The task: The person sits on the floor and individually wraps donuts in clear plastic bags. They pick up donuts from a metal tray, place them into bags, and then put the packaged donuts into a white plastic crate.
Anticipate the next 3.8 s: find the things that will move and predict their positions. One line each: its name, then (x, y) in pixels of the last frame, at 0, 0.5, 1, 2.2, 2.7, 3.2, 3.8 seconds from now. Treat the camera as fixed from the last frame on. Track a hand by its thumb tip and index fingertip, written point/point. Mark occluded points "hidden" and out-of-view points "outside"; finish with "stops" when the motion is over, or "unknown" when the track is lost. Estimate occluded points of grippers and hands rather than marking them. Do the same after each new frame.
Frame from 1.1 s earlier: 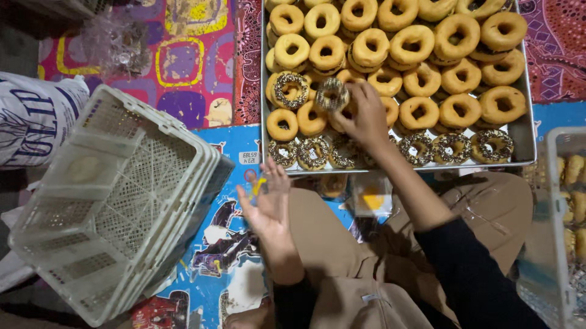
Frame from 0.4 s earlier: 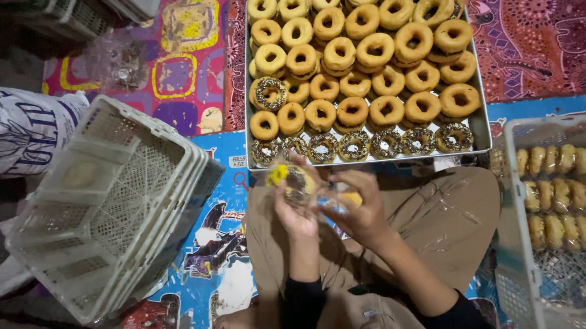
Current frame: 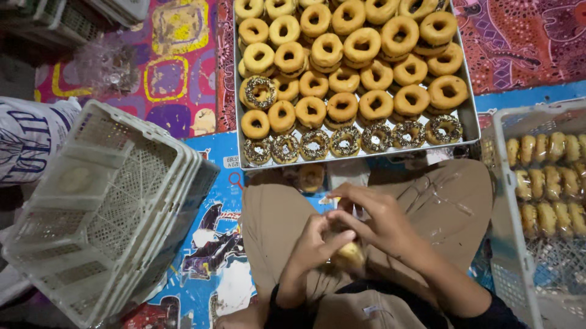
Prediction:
chocolate sprinkle donut: (346, 254) (341, 250) (325, 208) hidden (359, 198) (558, 261) (554, 240)
clear plastic bag with yellow label: (344, 252) (341, 250) (322, 204) hidden (359, 198) (558, 261) (554, 240)
donut in clear wrapper: (310, 177) (310, 177) (310, 177) (315, 189) (360, 215) (546, 265) (557, 252)
left hand: (339, 227)/(346, 220) (331, 234)/(332, 233) (312, 232)/(279, 195) (309, 189)/(302, 186) (355, 207)/(339, 190) (401, 228)/(400, 207) (348, 205)/(332, 190)
right hand: (336, 219)/(333, 204) (357, 231)/(346, 210) (329, 224)/(330, 184) (317, 190)/(324, 189) (354, 211)/(356, 197) (546, 262)/outside (415, 198)/(409, 194)

